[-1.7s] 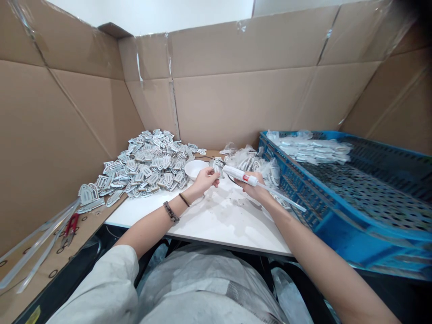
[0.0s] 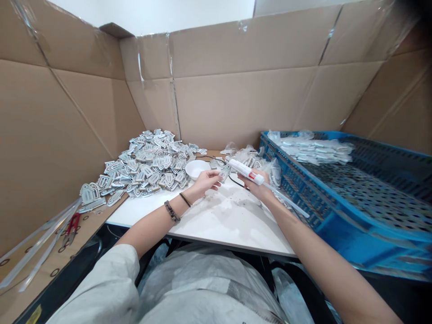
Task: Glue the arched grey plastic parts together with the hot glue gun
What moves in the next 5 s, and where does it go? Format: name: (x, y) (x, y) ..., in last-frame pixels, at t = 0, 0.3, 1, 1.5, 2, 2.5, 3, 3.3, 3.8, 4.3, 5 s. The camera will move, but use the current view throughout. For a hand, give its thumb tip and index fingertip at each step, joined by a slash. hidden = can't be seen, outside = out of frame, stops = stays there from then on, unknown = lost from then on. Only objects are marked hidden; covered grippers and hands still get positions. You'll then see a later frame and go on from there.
white hot glue gun: (247, 172) (248, 172) (247, 171) (244, 173) (242, 175) (243, 176) (244, 172) (256, 164) stops
arched grey plastic part: (223, 173) (218, 167) (220, 177) (221, 173) (220, 173) (219, 174) (221, 173) (223, 192) (212, 188) stops
left hand: (224, 179)/(222, 178) (224, 172)/(219, 171) (221, 171)/(220, 172) (222, 169)/(219, 171) (221, 168)/(219, 170) (221, 168)/(219, 170) (223, 170)/(219, 174) (228, 188)/(224, 190) (217, 174)/(221, 174) (191, 194)/(197, 190) (171, 177)/(181, 176)
right hand: (237, 174)/(245, 182) (237, 173)/(246, 183) (237, 173)/(245, 182) (234, 177)/(242, 184) (234, 180)/(240, 185) (237, 179)/(244, 186) (238, 175)/(245, 182) (247, 167)/(252, 174) (246, 167)/(253, 175) stops

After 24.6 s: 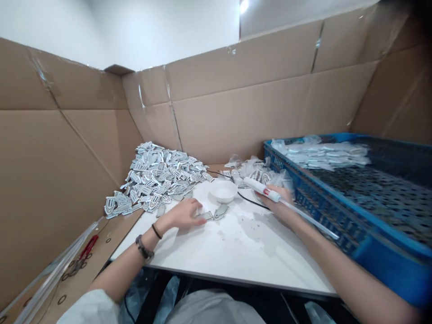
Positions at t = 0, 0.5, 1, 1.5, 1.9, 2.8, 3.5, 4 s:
white hot glue gun: (263, 189) (260, 189) (258, 191) (258, 192) (259, 192) (264, 188) (315, 173) (291, 177)
arched grey plastic part: (205, 216) (184, 204) hidden hidden hidden hidden hidden hidden
left hand: (205, 220)/(201, 208) (185, 207)/(188, 191) (139, 196)/(136, 179) (124, 203)/(118, 192) (227, 218)/(221, 203) (141, 202)/(133, 195) (273, 205)/(270, 190) (244, 211)/(237, 210)
right hand: (257, 192)/(266, 201) (256, 192)/(265, 201) (256, 195)/(262, 202) (256, 195)/(263, 203) (256, 196)/(263, 203) (256, 191)/(265, 200) (296, 167)/(296, 165) (288, 168)/(288, 160)

